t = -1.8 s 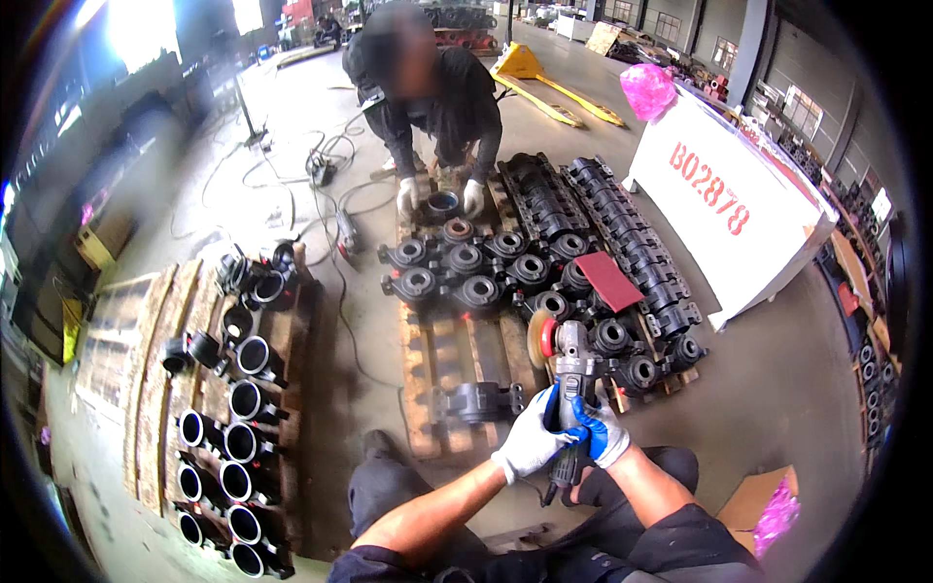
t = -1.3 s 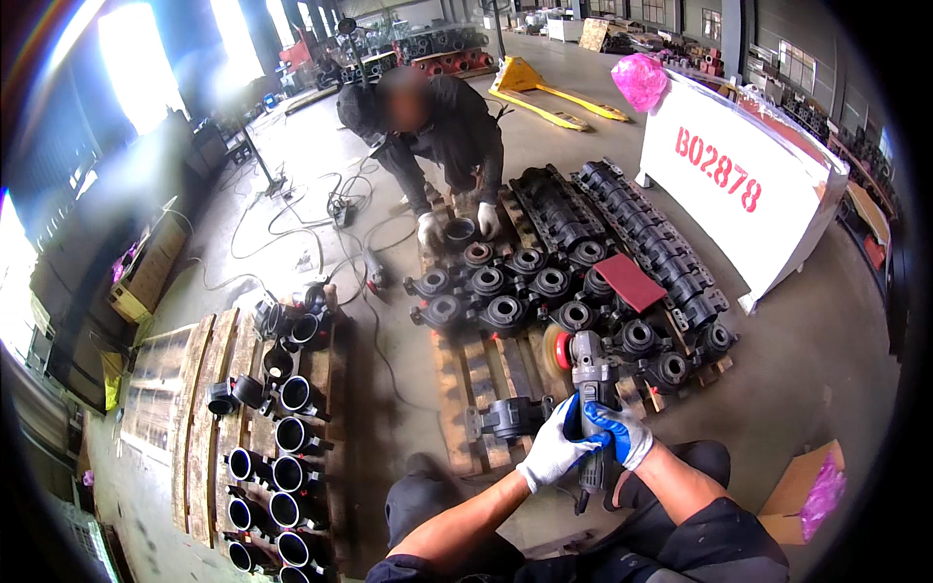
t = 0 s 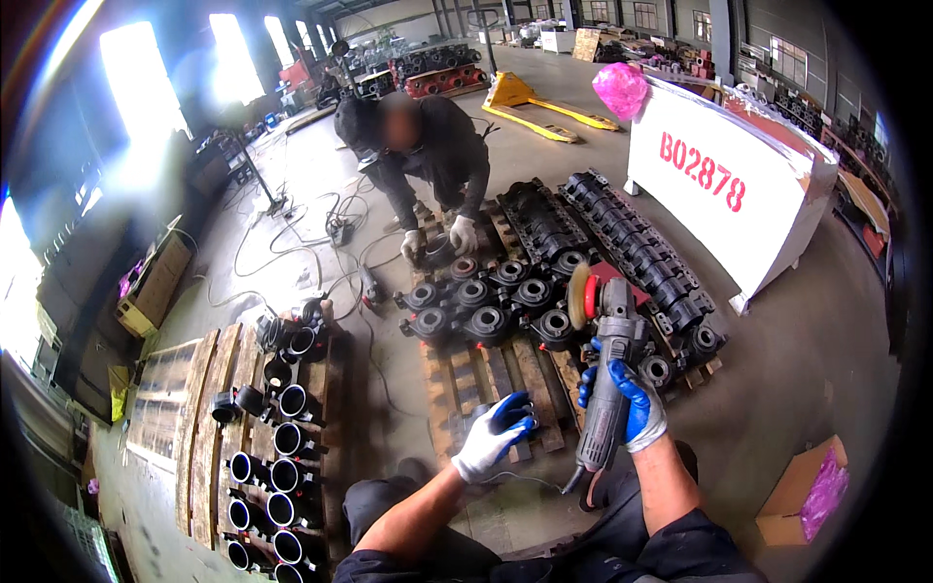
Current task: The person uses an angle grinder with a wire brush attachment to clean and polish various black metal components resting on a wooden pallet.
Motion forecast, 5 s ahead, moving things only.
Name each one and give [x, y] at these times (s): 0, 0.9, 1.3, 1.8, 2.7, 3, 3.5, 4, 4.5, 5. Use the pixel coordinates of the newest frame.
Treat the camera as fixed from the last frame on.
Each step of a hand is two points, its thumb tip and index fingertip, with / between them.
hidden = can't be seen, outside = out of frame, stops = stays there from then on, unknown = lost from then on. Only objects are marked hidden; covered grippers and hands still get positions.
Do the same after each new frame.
angle grinder with wire brush: [611, 367] [629, 360] [627, 361] [624, 358] [619, 364] [614, 365] [606, 364] [578, 384] [534, 405] [513, 387]
left hand: [529, 425]/[524, 396] [451, 450]/[446, 415] [451, 432]/[460, 410] [457, 426]/[457, 422] [510, 428]/[501, 419] [502, 431]/[500, 423] [489, 455]/[486, 446] [528, 429]/[526, 407] [538, 402]/[546, 396] [518, 387]/[518, 374]
right hand: [618, 368]/[600, 346] [637, 347]/[614, 337] [633, 347]/[614, 341] [628, 349]/[610, 345] [623, 353]/[604, 346] [618, 354]/[599, 348] [607, 365]/[592, 357] [576, 390]/[565, 384] [529, 434]/[525, 397] [508, 431]/[523, 377]

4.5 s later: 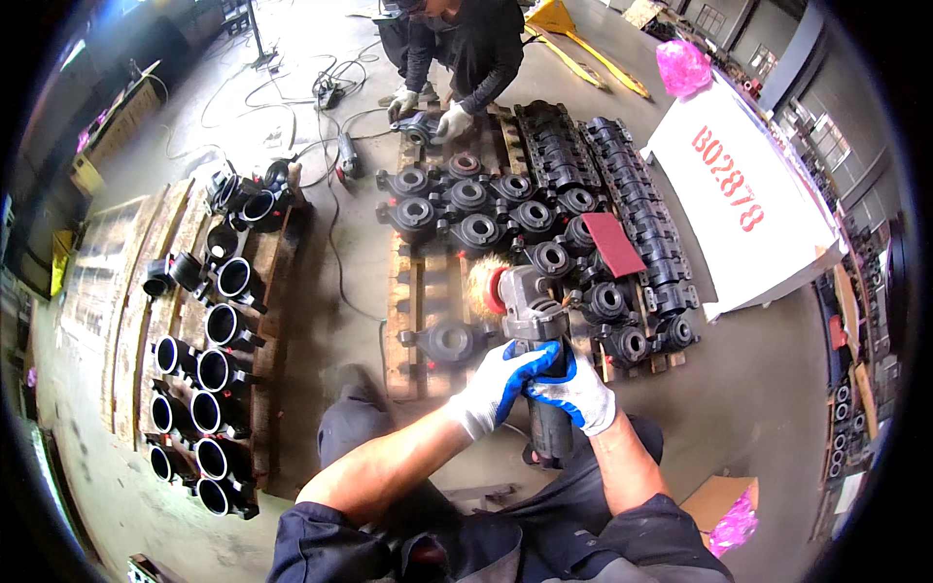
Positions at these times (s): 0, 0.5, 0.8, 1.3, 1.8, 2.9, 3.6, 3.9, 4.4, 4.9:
angle grinder with wire brush: [542, 353] [527, 326] [532, 327] [541, 346] [524, 354] [489, 385] [487, 386] [506, 391] [498, 396] [491, 380]
left hand: [553, 353]/[555, 345] [538, 329]/[535, 312] [543, 325]/[540, 314] [547, 324]/[544, 341] [537, 353]/[534, 365] [492, 373]/[496, 390] [493, 374]/[497, 391] [515, 387]/[514, 402] [507, 391]/[509, 403] [496, 372]/[498, 386]
right hand: [531, 387]/[530, 340] [511, 379]/[538, 317] [525, 378]/[524, 334] [551, 368]/[539, 352] [526, 366]/[519, 360] [489, 393]/[495, 384] [487, 391]/[491, 386] [510, 404]/[505, 399] [502, 408]/[507, 401] [493, 388]/[497, 383]

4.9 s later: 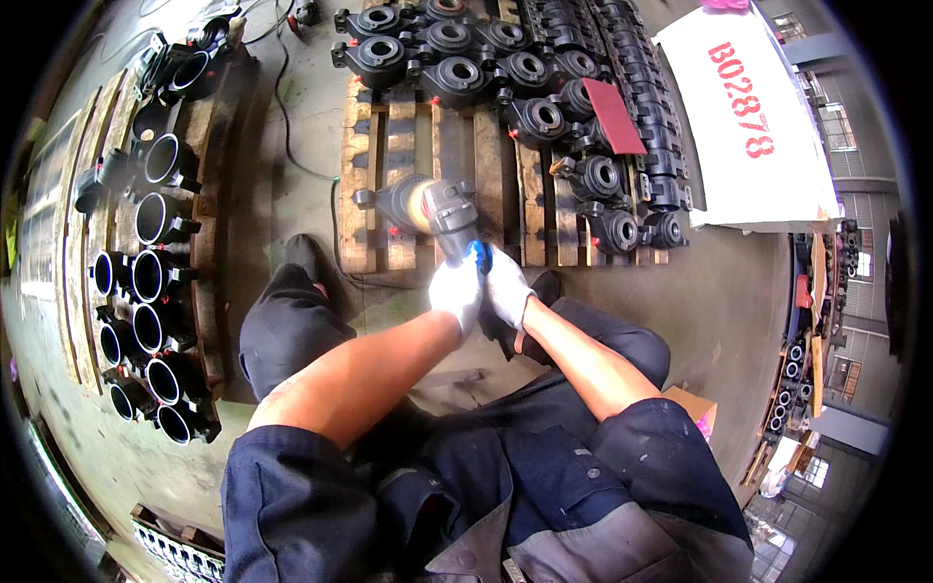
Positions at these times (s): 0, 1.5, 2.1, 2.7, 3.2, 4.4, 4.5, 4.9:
angle grinder with wire brush: [468, 254] [540, 221] [592, 230] [684, 239] [680, 224] [665, 232] stops
black metal bearing housing: [410, 201] [410, 201] [410, 201] [406, 201] [401, 186] [423, 162] stops
left hand: [475, 245]/[475, 260] [526, 212]/[536, 219] [562, 251]/[566, 209] [359, 210]/[348, 168] [351, 193]/[351, 189] [456, 344]/[450, 311] [465, 349]/[461, 312] [478, 330]/[480, 292]
right hand: [470, 264]/[474, 256] [523, 260]/[530, 218] [588, 237]/[580, 206] [693, 241]/[669, 208] [684, 230]/[663, 204] [675, 237]/[651, 203] [673, 236]/[650, 203] [666, 231]/[644, 199]

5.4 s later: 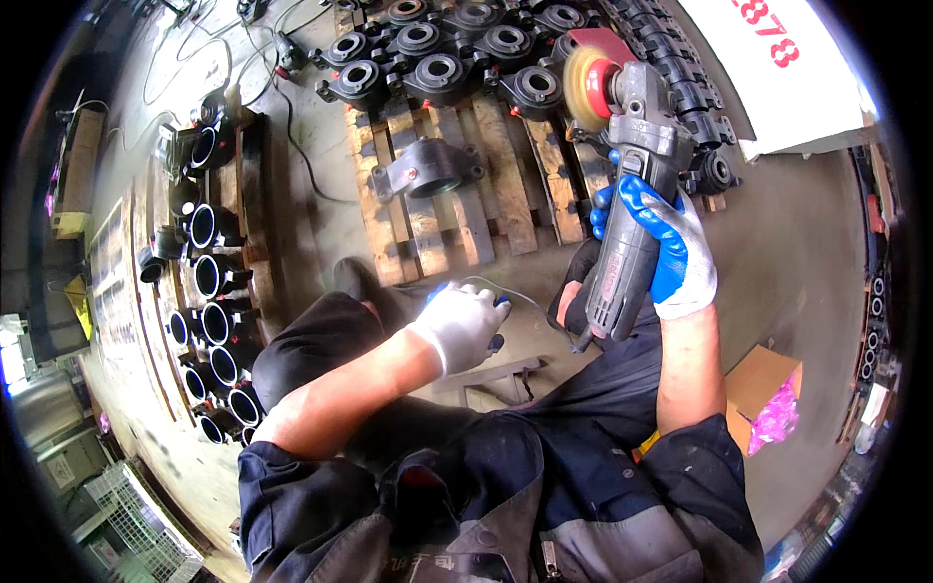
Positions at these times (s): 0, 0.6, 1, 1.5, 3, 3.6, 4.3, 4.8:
angle grinder with wire brush: [636, 191] [610, 205] [576, 249] [577, 223] [558, 231] [555, 229] [509, 251] [536, 245]
left hand: [493, 343]/[498, 310] [499, 349]/[505, 323] [499, 357]/[507, 331] [511, 355]/[512, 332] [510, 336]/[518, 324] [506, 337]/[520, 304] [507, 295]/[523, 256] [528, 300]/[551, 275]
right hand: [632, 191]/[617, 163] [594, 207]/[592, 190] [555, 241]/[562, 238] [558, 202]/[568, 201] [568, 204]/[572, 211] [573, 212]/[576, 217] [591, 184]/[594, 156] [562, 257]/[554, 212]

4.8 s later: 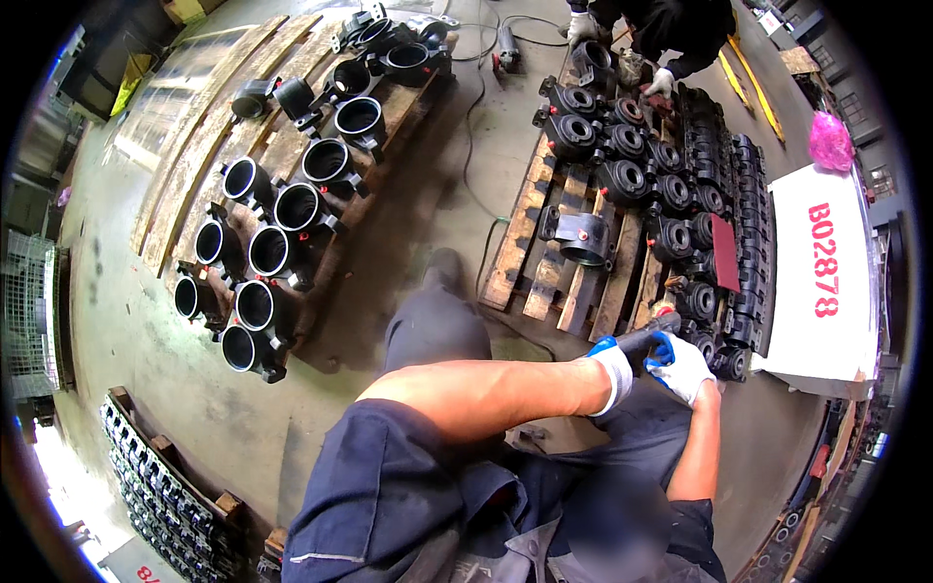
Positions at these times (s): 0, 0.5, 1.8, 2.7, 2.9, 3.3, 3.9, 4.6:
left hand: [609, 378]/[630, 370] [606, 394]/[616, 387] [610, 384]/[632, 377] [596, 406]/[611, 396] [590, 414]/[622, 390] [606, 385]/[622, 381] [589, 408]/[617, 391] [589, 403]/[606, 393]
right hand: [651, 362]/[660, 330] [639, 356]/[647, 317] stops

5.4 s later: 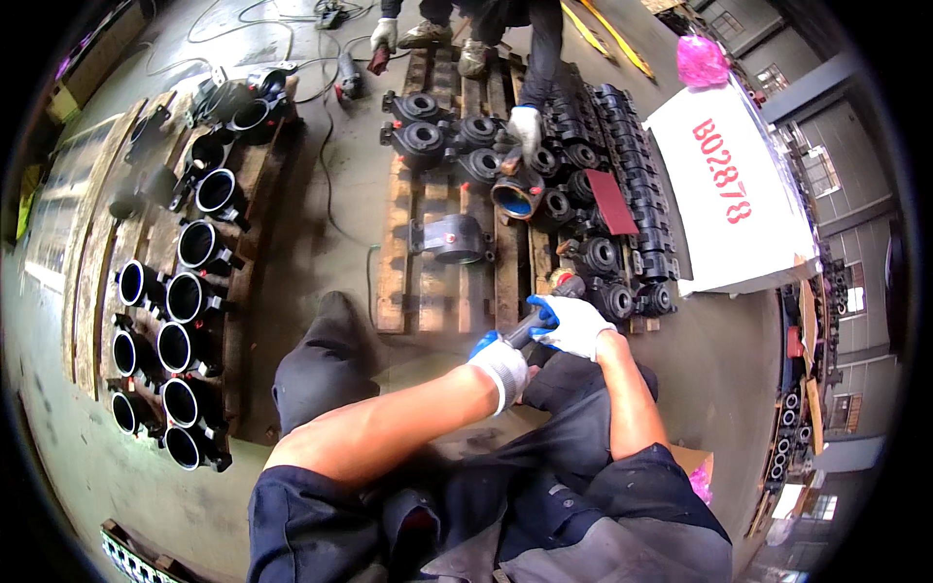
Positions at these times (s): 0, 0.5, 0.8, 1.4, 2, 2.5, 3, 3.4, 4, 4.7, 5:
angle grinder with wire brush: [534, 322] [541, 320] [544, 321] [542, 321] [509, 259] [509, 259] [509, 259] [509, 259] hidden hidden hidden
black metal bearing housing: [452, 238] [452, 238] [452, 238] [452, 238] [449, 243] [448, 228] [447, 236] [448, 233] [404, 240] [138, 207] [147, 230]
left hand: [526, 381]/[532, 355] [515, 375]/[533, 354] [510, 379]/[538, 358] [510, 385]/[530, 363] [505, 359]/[514, 334] [507, 324]/[504, 309] [511, 306]/[507, 293] [510, 294]/[510, 288] [495, 194]/[494, 174] [284, 122]/[258, 90] [213, 155]/[206, 130]
right hand: [538, 335]/[534, 297] [536, 337]/[533, 296] [540, 339]/[536, 299] [542, 335]/[540, 309] [483, 266]/[484, 230] [469, 273]/[470, 280] [447, 287]/[471, 284] [461, 279]/[477, 282] [444, 264]/[458, 279] [145, 207]/[161, 218] [147, 240]/[166, 232]

